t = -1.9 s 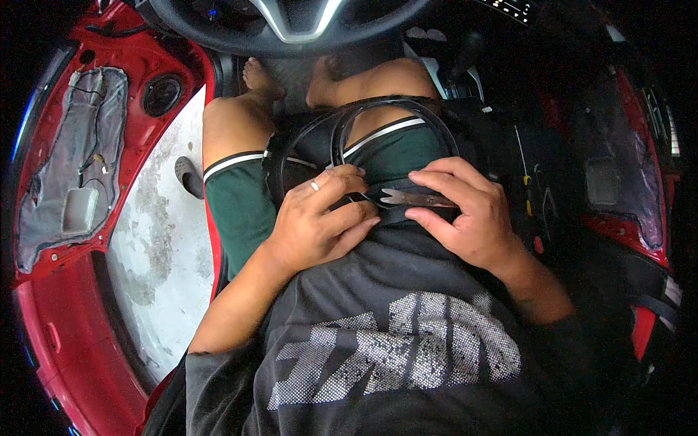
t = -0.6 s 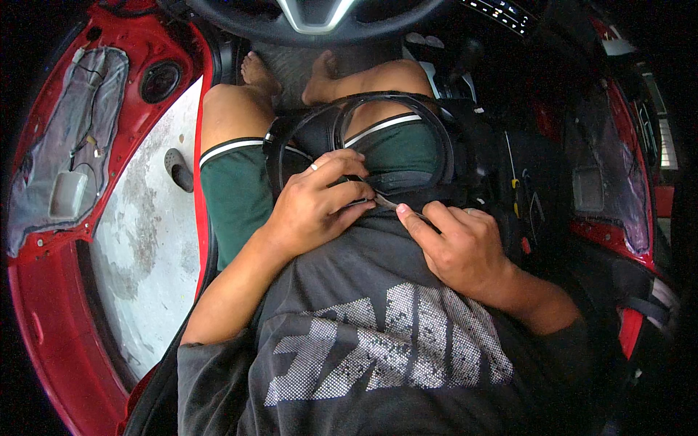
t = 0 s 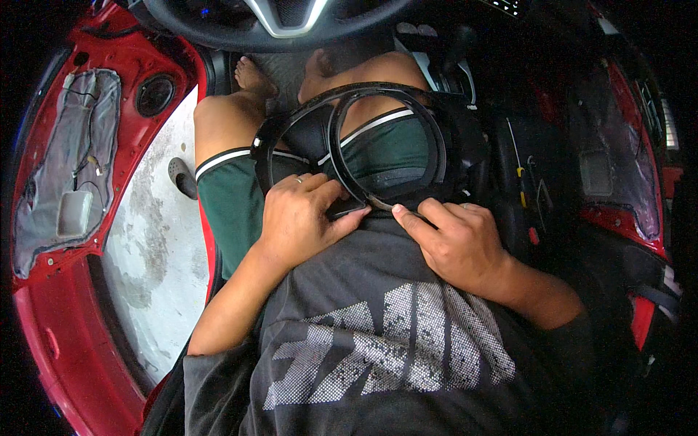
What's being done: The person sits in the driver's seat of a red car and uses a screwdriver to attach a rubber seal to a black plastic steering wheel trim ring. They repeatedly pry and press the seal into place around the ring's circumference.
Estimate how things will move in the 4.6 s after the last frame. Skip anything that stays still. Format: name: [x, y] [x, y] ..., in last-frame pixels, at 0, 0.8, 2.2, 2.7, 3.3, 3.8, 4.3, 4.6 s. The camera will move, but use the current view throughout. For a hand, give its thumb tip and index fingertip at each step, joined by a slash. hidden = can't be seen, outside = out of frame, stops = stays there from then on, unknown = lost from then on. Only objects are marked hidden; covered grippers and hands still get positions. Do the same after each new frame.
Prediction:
black plastic ring trim bezel: [351, 144] [349, 137] [340, 138] [328, 138] [338, 139] stops
forked metal pry tool: [395, 209] [382, 201] [378, 177] [365, 178] [350, 179] [348, 165] [387, 157] [387, 138]
left hand: [360, 213]/[332, 203] [351, 200]/[325, 194] [356, 197]/[327, 207] stops
right hand: [418, 234]/[403, 210] [409, 228]/[393, 202] [427, 179]/[404, 166] [362, 159]/[362, 152] [383, 192]/[388, 185] [387, 174]/[381, 165] [419, 164]/[408, 145] [392, 162]/[398, 145]

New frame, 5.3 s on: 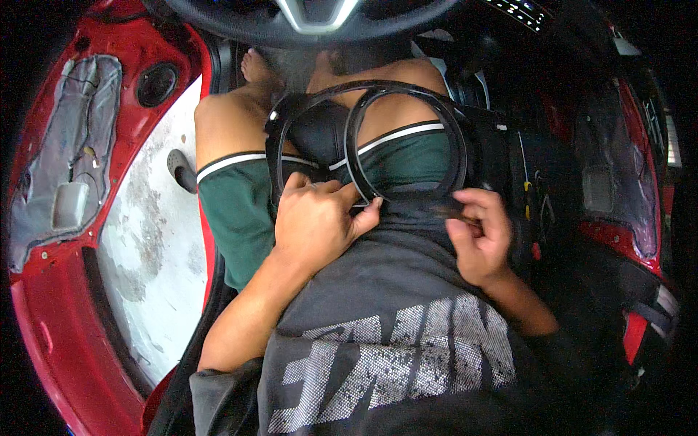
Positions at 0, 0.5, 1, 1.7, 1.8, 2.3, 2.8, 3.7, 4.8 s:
black plastic ring trim bezel: [362, 142] [345, 58] [208, 47] [211, 53] [219, 50] [280, 50] [286, 59] [299, 70] [252, 99]
forked metal pry tool: [458, 215] [654, 201] [450, 220] [337, 210] [338, 199] [307, 166] [305, 163] [300, 151] [294, 197]
left hand: [375, 205]/[341, 210] [257, 137]/[314, 191] [244, 186]/[243, 242] [267, 216]/[277, 270] [267, 198]/[283, 261] [228, 163]/[280, 242] [221, 162]/[291, 237] [244, 146]/[297, 204] [206, 142]/[234, 134]
right hand: [450, 221]/[459, 195] [641, 208]/[628, 173] [487, 236]/[485, 204] [407, 253]/[400, 210] [412, 240]/[396, 196] [368, 164]/[362, 156] [364, 166]/[354, 151] [346, 147]/[336, 140] [332, 190]/[326, 179]

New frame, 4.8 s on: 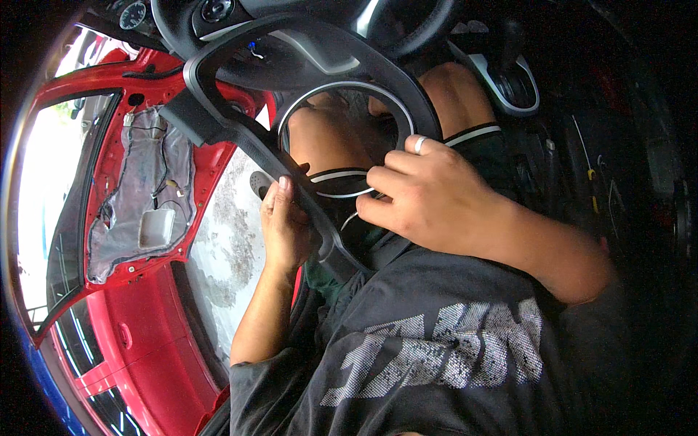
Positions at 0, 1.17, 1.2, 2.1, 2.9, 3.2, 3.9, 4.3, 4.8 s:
black plastic ring trim bezel: [311, 136] [437, 185] [436, 185] [427, 206] [417, 197] [415, 194] stops
forked metal pry tool: [351, 219] [560, 211] [559, 211] [526, 184] [444, 223] [436, 216] [430, 210] [425, 210] [417, 212]
left hand: [278, 178]/[302, 166] [410, 246]/[392, 218] [409, 246]/[391, 217] [394, 263]/[387, 237] [380, 245]/[382, 220] stops
right hand: [381, 211]/[376, 202] [521, 204]/[505, 203] [520, 205]/[505, 205] [483, 199]/[491, 220] [482, 240]/[465, 219] [476, 229]/[456, 212] [472, 218]/[451, 205] [474, 218]/[447, 204] [462, 229]/[446, 211]

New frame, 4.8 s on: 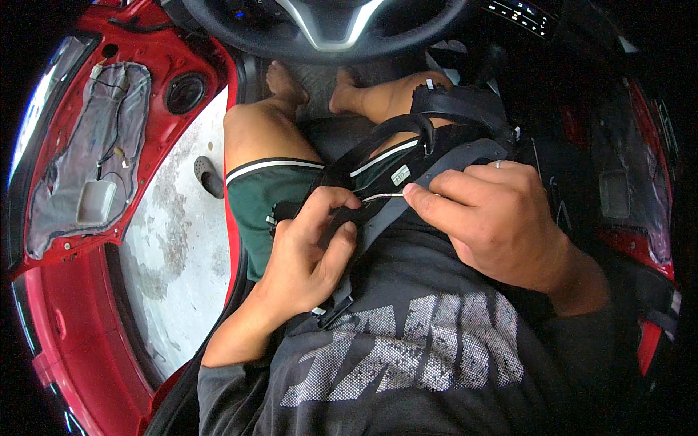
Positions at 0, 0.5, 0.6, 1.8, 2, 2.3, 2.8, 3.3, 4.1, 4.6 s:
black plastic ring trim bezel: [387, 177] [385, 177] [385, 178] [318, 156] [312, 161] [299, 164] [300, 169] [318, 165] [283, 159] [331, 157]
forked metal pry tool: [395, 195] [392, 199] [393, 200] [338, 142] [305, 152] hidden hidden hidden hidden [363, 185]
left hand: [346, 224]/[350, 202] [347, 227]/[350, 203] [348, 226]/[353, 203] [323, 232]/[345, 208] [323, 233]/[340, 212] [323, 238]/[337, 224] [326, 236]/[337, 225] [332, 238]/[341, 227] [327, 229]/[345, 208] [332, 233]/[351, 211]
right hand: [439, 216]/[426, 196] [433, 221]/[424, 205] [437, 224]/[428, 207] [371, 144]/[351, 134] [332, 156]/[318, 148] [315, 181]/[314, 170] [309, 187]/[317, 173] [351, 203]/[359, 187] [326, 161]/[329, 145] [369, 205]/[364, 177]

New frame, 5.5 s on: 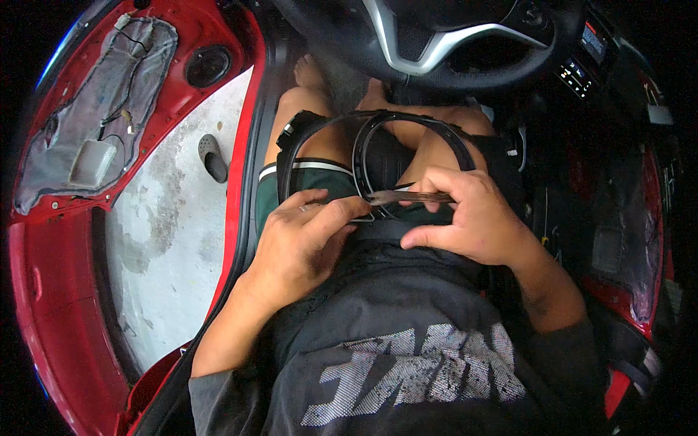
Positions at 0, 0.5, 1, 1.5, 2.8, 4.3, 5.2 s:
black plastic ring trim bezel: [369, 169] [274, 102] [247, 133] [362, 185] [321, 178] stops
forked metal pry tool: [412, 197] [351, 178] [349, 289] [440, 236] [338, 168] [322, 172] [366, 196]
left hand: [343, 231]/[361, 210] [210, 126]/[165, 120] [144, 97]/[203, 71] [330, 130]/[360, 129] [264, 182]/[285, 170] [267, 190]/[293, 161] [265, 187]/[294, 167]
right hand: [411, 236]/[421, 204] [351, 181]/[372, 176] [315, 273]/[351, 228] [429, 224]/[454, 194] [403, 211]/[368, 161] [371, 204]/[344, 165] [419, 239]/[387, 196]

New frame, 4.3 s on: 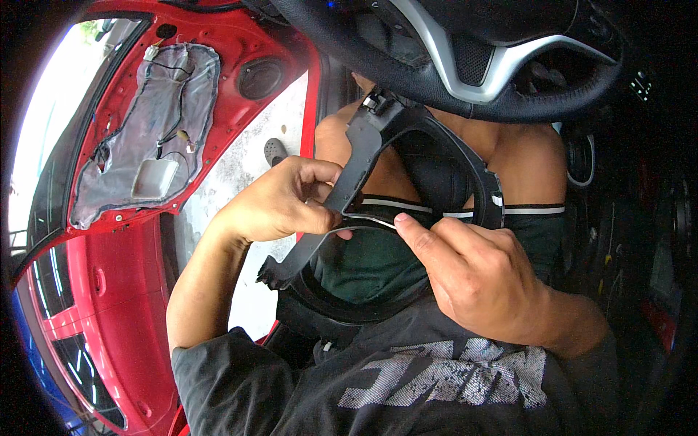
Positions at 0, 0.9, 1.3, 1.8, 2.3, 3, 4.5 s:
black plastic ring trim bezel: [382, 218] [380, 218] [368, 215] [357, 213] [362, 207] [363, 208] [360, 213]
forked metal pry tool: [384, 223] [429, 246] [391, 233] [368, 203] [380, 207] [382, 206] [363, 203]
left hand: [331, 233]/[357, 198] [329, 232]/[358, 207] [303, 214]/[340, 193] [307, 210]/[336, 195] [313, 208]/[343, 191] [313, 209]/[344, 193] [307, 212]/[332, 198]
right hand: [432, 254]/[405, 219] [478, 287]/[448, 251] [432, 288]/[407, 238] [409, 243]/[386, 211] [405, 226]/[387, 210] [407, 224]/[390, 209] [397, 250]/[380, 211]

